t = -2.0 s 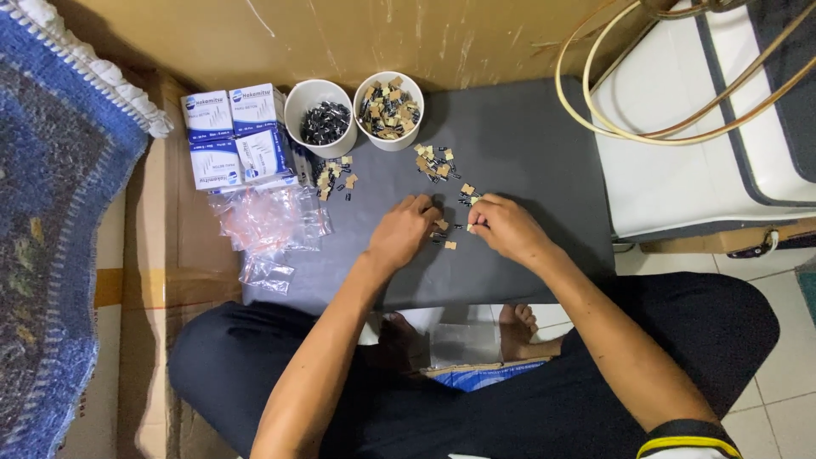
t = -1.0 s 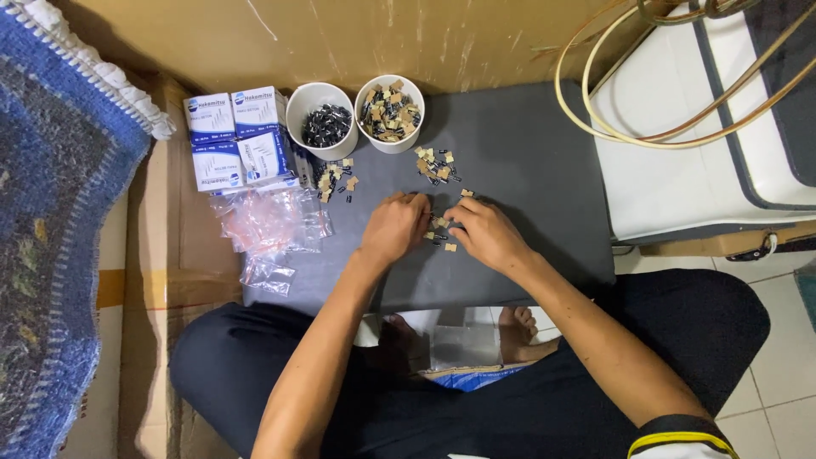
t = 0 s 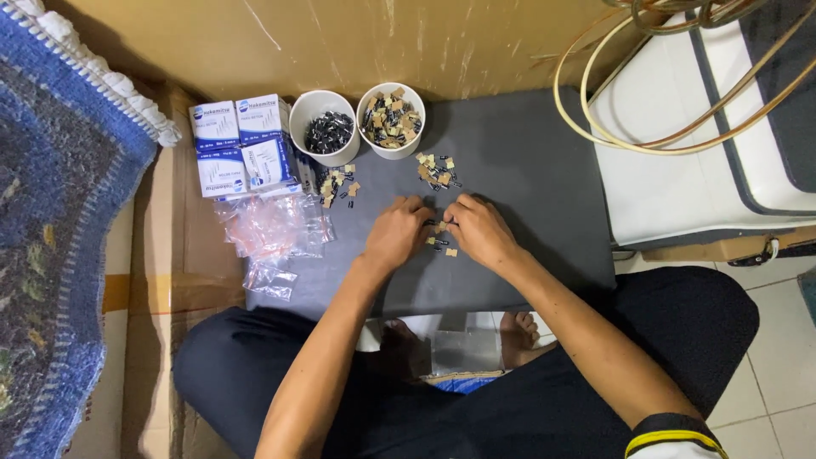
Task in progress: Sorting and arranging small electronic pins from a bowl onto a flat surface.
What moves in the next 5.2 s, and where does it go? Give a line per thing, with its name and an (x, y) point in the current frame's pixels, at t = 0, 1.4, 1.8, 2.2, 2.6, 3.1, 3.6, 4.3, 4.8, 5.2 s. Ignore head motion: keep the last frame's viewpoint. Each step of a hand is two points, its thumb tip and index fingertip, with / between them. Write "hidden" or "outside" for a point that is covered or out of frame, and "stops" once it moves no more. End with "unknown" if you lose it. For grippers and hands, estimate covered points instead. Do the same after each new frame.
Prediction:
small bunch of tan and black pins: (435, 226) (422, 208) stops
left hand: (426, 227)/(426, 222) (415, 212)/(414, 213) (413, 212)/(406, 208) (408, 207)/(403, 207) (419, 210)/(416, 206) (420, 227)/(414, 208) stops
right hand: (452, 225)/(451, 221) (453, 215)/(448, 213) (465, 229)/(462, 224) (493, 213)/(490, 203) (467, 231)/(467, 197) (474, 217)/(468, 194) (486, 210)/(480, 194) (488, 210)/(483, 203) (489, 201)/(488, 188) (488, 201)/(483, 195)

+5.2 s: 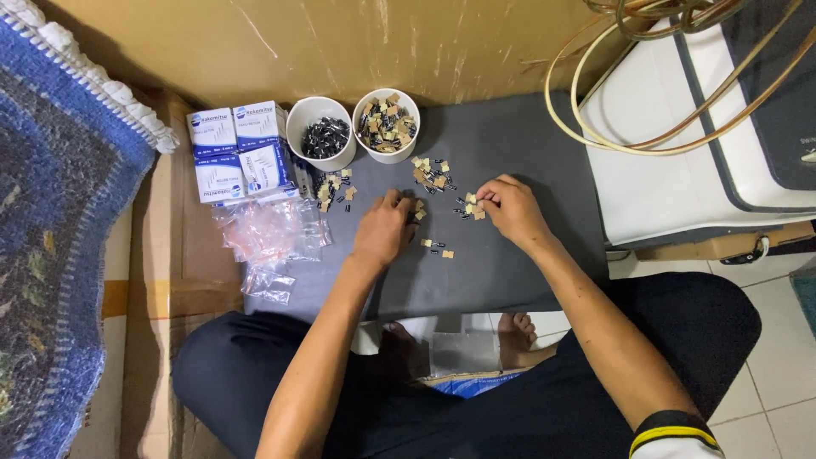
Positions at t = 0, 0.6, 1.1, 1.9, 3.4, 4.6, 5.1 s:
small bunch of tan and black pins: (472, 207) (471, 207) (472, 206) (473, 202) (478, 201) (480, 193) (481, 191)
left hand: (413, 229)/(409, 210) (414, 230)/(408, 211) (428, 223)/(425, 206) (426, 228)/(423, 212) (427, 229)/(425, 212) (417, 220)/(417, 210) (409, 231)/(405, 204)
right hand: (484, 204)/(479, 198) (478, 209)/(475, 206) (477, 208)/(474, 201) (493, 193)/(490, 186) (489, 221)/(478, 208) (475, 219)/(469, 211) (435, 259)/(429, 253)

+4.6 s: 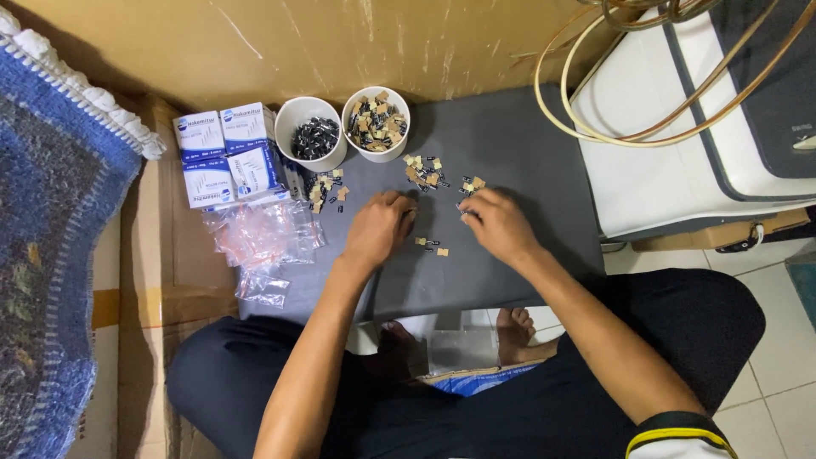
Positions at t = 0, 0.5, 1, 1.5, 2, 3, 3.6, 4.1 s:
small bunch of tan and black pins: hidden (409, 208) (420, 222) (418, 239) hidden hidden hidden hidden
pile of tan and black pins: (425, 172) (425, 172) (425, 172) (425, 172) (425, 172) (453, 183) stops
left hand: (410, 218)/(409, 208) (402, 229)/(397, 202) (419, 252)/(422, 218) (417, 239)/(422, 220) (403, 229)/(403, 210) (453, 199)/(452, 177) (462, 204)/(458, 177) (464, 205)/(464, 187)
right hand: (468, 215)/(462, 207) (428, 257)/(422, 251) (450, 230)/(458, 192) (426, 255)/(417, 227) (453, 222)/(447, 210) (473, 187)/(464, 168) (480, 214)/(468, 180) (481, 199)/(470, 182)

